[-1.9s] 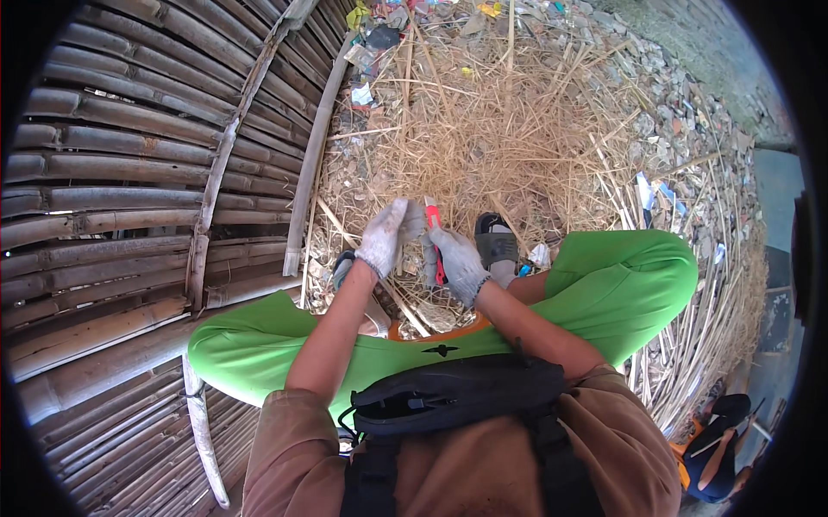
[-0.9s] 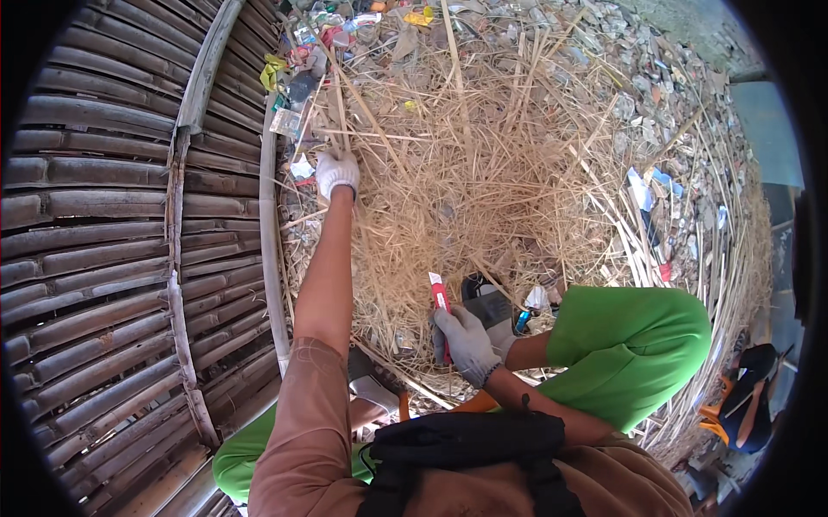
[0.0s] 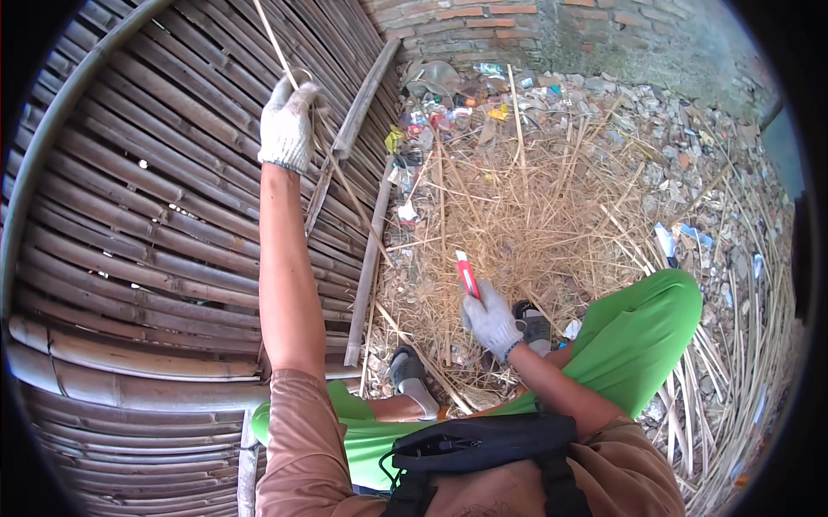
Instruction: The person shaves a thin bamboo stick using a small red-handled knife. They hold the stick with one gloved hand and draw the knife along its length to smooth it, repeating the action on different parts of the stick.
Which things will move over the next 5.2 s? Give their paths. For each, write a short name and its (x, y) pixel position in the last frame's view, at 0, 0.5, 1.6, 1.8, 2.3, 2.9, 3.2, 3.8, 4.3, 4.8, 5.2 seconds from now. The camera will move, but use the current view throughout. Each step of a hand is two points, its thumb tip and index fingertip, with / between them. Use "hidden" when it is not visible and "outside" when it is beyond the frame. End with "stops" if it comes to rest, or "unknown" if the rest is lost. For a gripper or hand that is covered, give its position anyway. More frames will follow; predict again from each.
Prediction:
red-handled utility knife: (470, 283) (460, 277) (462, 289) (447, 304) (457, 299) (478, 329) (475, 334) (474, 348) (487, 316) stops
thin bamboo stick: (312, 119) (392, 251) (454, 279) (444, 290) (402, 334) (428, 357) (432, 356) (434, 359) (432, 350) (442, 348) (444, 344)
left hand: (306, 87)/(308, 81) (385, 208)/(407, 205) (399, 265)/(398, 231) (433, 281)/(440, 267) (404, 326)/(416, 324) (428, 354)/(440, 355) (430, 352)/(444, 355) (445, 358)/(455, 364) (439, 358)/(450, 366) (433, 358)/(447, 368) (426, 361)/(444, 371)
right hand: (462, 298)/(461, 298) (452, 287)/(454, 291) (442, 299)/(444, 310) (430, 317)/(431, 326) (459, 319)/(450, 315) (479, 336)/(486, 329) (469, 336)/(474, 328) (466, 350)/(476, 347) (474, 325)/(486, 325) stops

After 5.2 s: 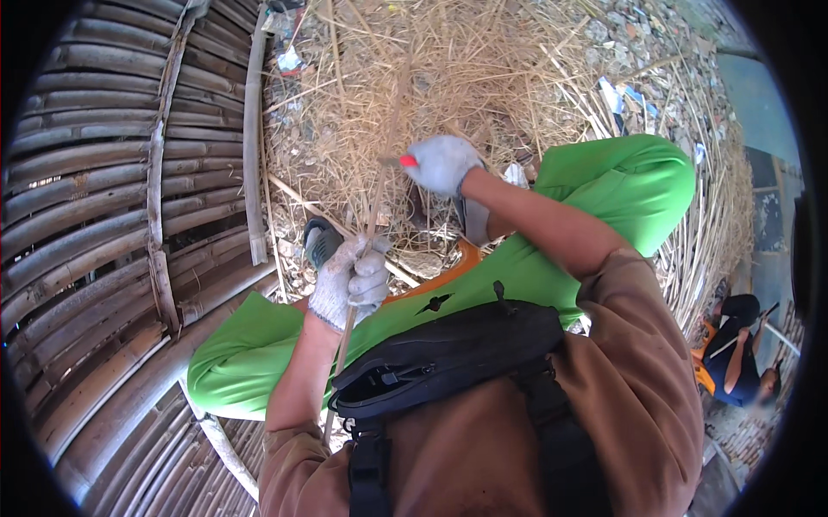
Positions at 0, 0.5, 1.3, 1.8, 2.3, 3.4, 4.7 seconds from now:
red-handled utility knife: (415, 162) (397, 187) (429, 109) (419, 109) (406, 202) (427, 150) (414, 152)
thin bamboo stick: (375, 209) (371, 205) (386, 201) (376, 202) (353, 227) (379, 228) (369, 215)
left hand: (356, 237)/(382, 246) (356, 231)/(374, 239) (359, 248)/(383, 255) (355, 249)/(377, 259) (371, 244)/(386, 257) (377, 249)/(388, 263) (363, 246)/(381, 260)
right hand: (406, 172)/(418, 167) (395, 195)/(402, 187) (419, 118)/(429, 118) (410, 118)/(423, 115) (401, 206)/(416, 202) (419, 160)/(434, 158) (406, 158)/(422, 155)

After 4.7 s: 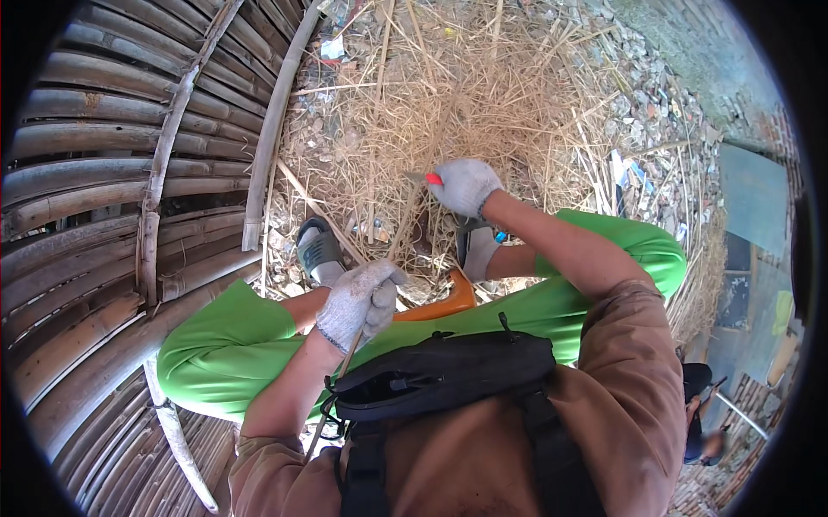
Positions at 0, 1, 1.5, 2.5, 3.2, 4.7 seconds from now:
red-handled utility knife: (440, 180) (416, 222) (437, 152) (428, 221) (458, 122) (467, 111)
right hand: (432, 185)/(446, 185) (410, 225)/(425, 226) (434, 154)/(445, 157) (422, 229)/(436, 227) (453, 125)/(464, 129) (461, 115)/(471, 116)

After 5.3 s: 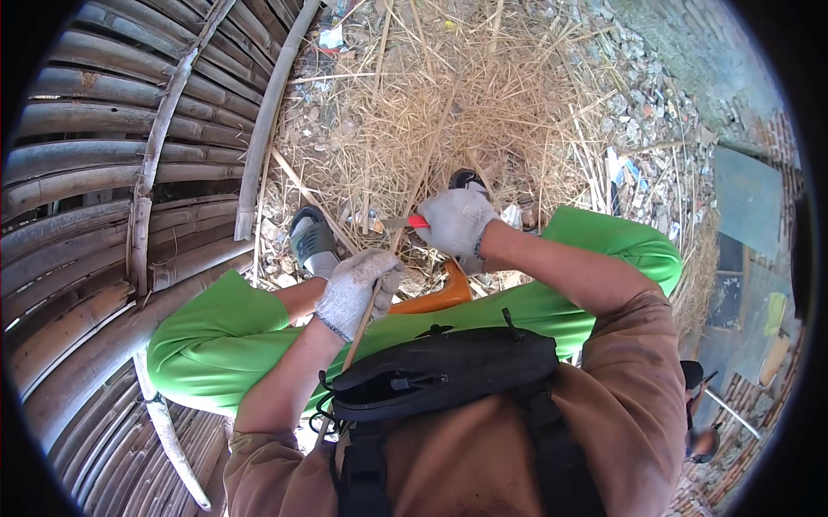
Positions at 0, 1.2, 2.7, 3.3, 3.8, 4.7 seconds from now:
red-handled utility knife: (423, 221) (433, 200) (535, 29) (456, 164) (495, 116) (529, 111)
thin bamboo stick: (397, 238) (394, 229) (423, 177) (418, 190) (438, 207) (419, 198)
left hand: (390, 258)/(398, 267) (384, 256)/(391, 269) (415, 230)/(418, 213) (416, 202)/(424, 208) (433, 231)/(436, 241) (413, 225)/(420, 238)
right hand: (425, 220)/(439, 219) (427, 202)/(437, 200) outside (435, 167)/(450, 161) (481, 115)/(488, 117) (520, 102)/(521, 109)

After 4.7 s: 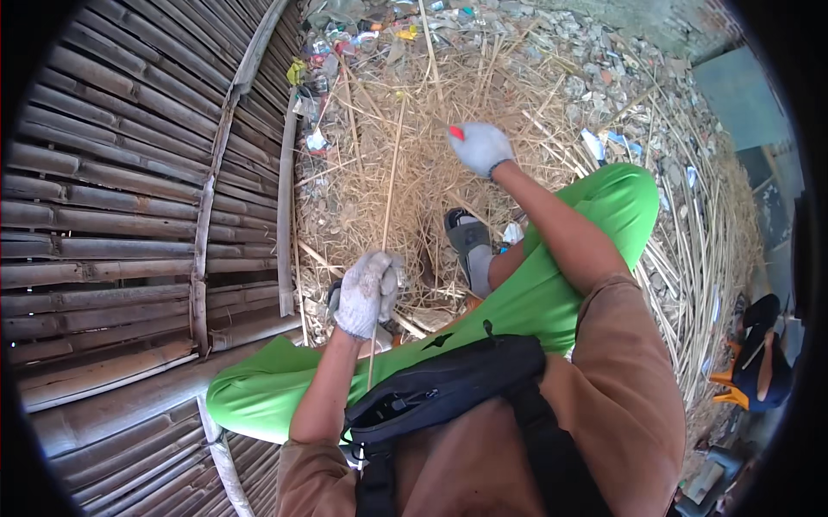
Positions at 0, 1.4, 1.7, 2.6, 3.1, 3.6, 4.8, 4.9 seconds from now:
red-handled utility knife: (461, 136) (430, 176) (431, 172) (457, 153) (465, 180) stops
thin bamboo stick: (386, 237) (378, 241) (330, 241) (311, 208) (359, 217) (371, 241) stops
left hand: (384, 257)/(397, 267) (382, 253)/(388, 248) (336, 222)/(325, 211) (324, 188)/(313, 161) (344, 138)/(385, 134) (384, 203)/(394, 201) (338, 185)/(327, 187) (342, 179)/(330, 180)
right hand: (452, 132)/(461, 137) (416, 172)/(416, 182) (421, 168)/(418, 174) (445, 153)/(450, 154) (386, 170)/(376, 134) (387, 205)/(385, 184) (384, 254)/(363, 225) (389, 250)/(367, 219)

